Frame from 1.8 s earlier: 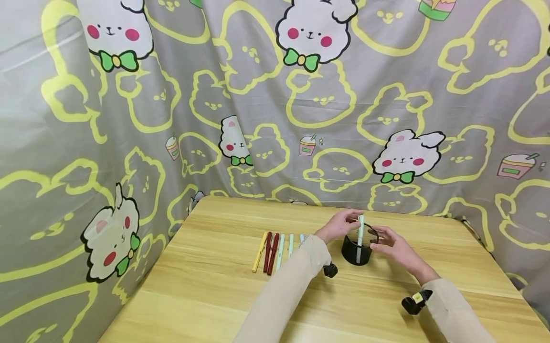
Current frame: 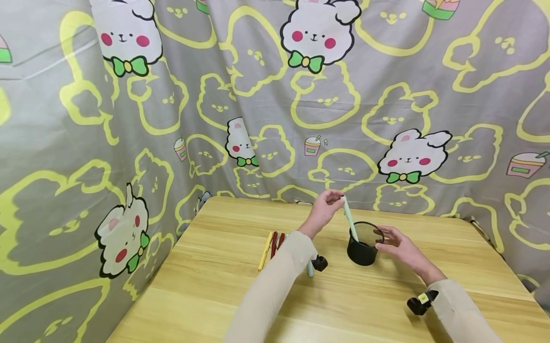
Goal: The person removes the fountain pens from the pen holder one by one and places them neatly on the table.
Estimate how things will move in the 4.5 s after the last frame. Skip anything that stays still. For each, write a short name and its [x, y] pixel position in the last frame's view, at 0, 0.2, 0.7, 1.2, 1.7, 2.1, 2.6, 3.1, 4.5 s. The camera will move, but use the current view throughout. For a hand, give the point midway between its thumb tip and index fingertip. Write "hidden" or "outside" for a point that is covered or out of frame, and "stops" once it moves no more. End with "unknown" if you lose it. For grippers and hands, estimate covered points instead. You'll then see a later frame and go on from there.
pale green fountain pen: [351, 219] [342, 215] [313, 219] [284, 225] [265, 231] [256, 239] [258, 242] [261, 246] [262, 250]
left hand: [346, 198] [337, 192] [311, 195] [287, 202] [269, 210] [258, 218] [259, 222] [262, 229] [266, 233]

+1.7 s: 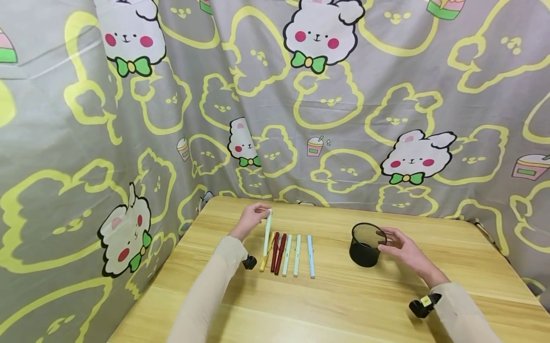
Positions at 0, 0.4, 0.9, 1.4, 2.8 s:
pale green fountain pen: [267, 232] [258, 239] [260, 242] [263, 247] [263, 250]
left hand: [271, 210] [260, 218] [261, 223] [264, 229] [268, 234]

